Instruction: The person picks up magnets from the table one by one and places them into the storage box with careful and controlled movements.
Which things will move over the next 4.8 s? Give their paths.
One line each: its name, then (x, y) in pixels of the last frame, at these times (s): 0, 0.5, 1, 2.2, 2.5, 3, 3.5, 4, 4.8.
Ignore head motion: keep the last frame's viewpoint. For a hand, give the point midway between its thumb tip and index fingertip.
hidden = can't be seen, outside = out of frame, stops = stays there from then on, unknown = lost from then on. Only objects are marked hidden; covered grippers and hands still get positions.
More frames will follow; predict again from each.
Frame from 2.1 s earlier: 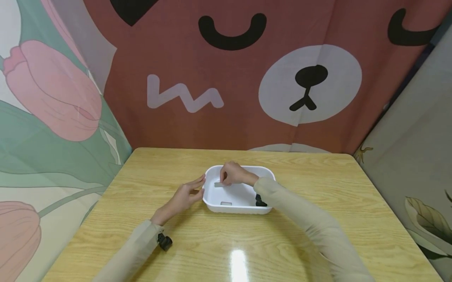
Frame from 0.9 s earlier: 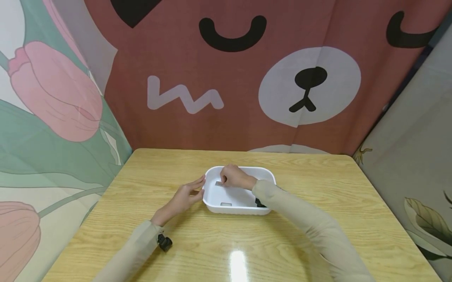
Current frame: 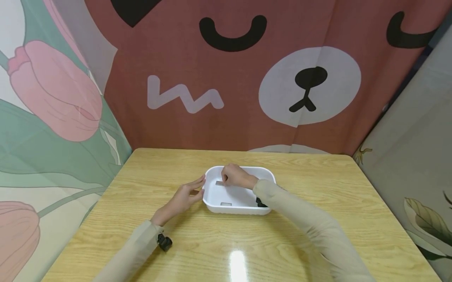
right hand: (227, 183) (227, 182) (227, 181) (231, 175) (234, 173) (237, 174) (241, 176) (246, 175) (251, 175)

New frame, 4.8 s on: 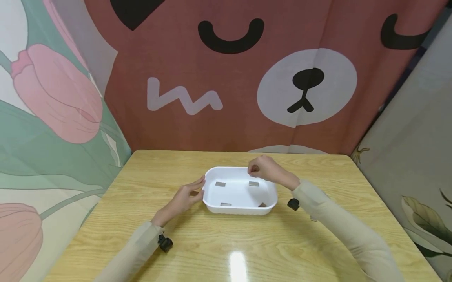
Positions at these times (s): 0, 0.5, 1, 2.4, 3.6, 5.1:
right hand: (250, 175) (254, 176) (258, 176) (270, 179) (281, 184) (294, 202)

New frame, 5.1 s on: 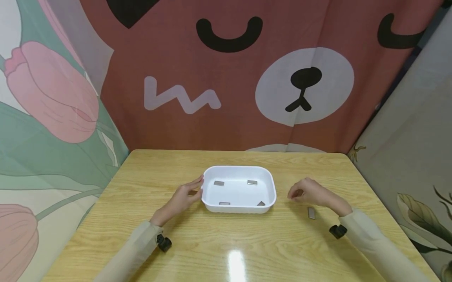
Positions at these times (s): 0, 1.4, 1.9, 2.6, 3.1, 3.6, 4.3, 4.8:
right hand: (292, 200) (307, 212) (306, 209) (308, 215) stops

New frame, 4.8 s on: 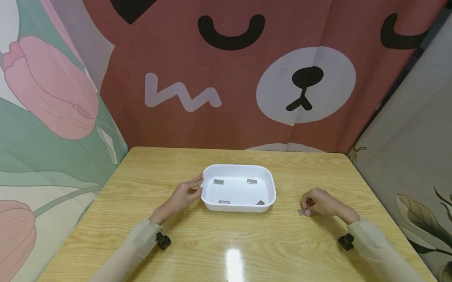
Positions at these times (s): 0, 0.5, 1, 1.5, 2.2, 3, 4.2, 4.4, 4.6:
small rectangular silver magnet: (302, 211) (302, 211) (300, 210) (296, 208) (292, 204) (286, 199) (283, 190) (282, 189) (281, 187)
right hand: (307, 212) (305, 211) (304, 210) (301, 207) (297, 204) (293, 199) (289, 191) (288, 190) (286, 188)

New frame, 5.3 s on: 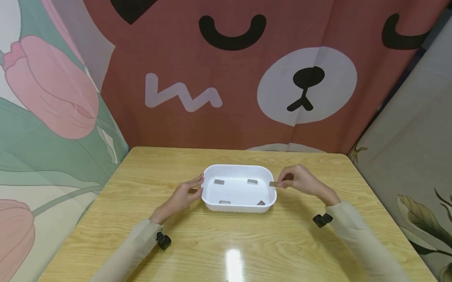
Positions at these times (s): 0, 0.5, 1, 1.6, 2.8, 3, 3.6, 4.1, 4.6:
small rectangular silver magnet: (274, 184) (267, 185) (260, 186) (251, 190) (240, 192) stops
right hand: (280, 185) (273, 186) (266, 187) (256, 191) (246, 191) (246, 192) stops

